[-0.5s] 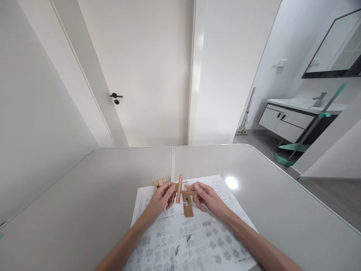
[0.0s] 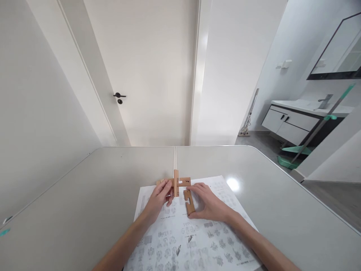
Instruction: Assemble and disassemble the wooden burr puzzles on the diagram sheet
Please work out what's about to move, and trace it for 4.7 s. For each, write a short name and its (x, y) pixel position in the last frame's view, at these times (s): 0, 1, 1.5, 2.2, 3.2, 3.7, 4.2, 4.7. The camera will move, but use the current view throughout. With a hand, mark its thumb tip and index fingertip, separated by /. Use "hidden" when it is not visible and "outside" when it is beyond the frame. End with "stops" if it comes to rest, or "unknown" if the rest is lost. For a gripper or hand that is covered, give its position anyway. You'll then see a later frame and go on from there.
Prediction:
cross-shaped wooden burr assembly: (177, 183) (187, 197) stops
flat notched wooden puzzle piece: (189, 202) (194, 188) (194, 190) (191, 195) (189, 197) stops
left hand: (172, 182)/(173, 191) (183, 195)/(181, 203) (183, 196)/(181, 205) (184, 197)/(182, 205) (184, 200)/(182, 204) stops
right hand: (191, 221)/(186, 191) (194, 196)/(195, 178) (194, 199)/(193, 181) (191, 210)/(189, 184) (189, 212)/(188, 188) stops

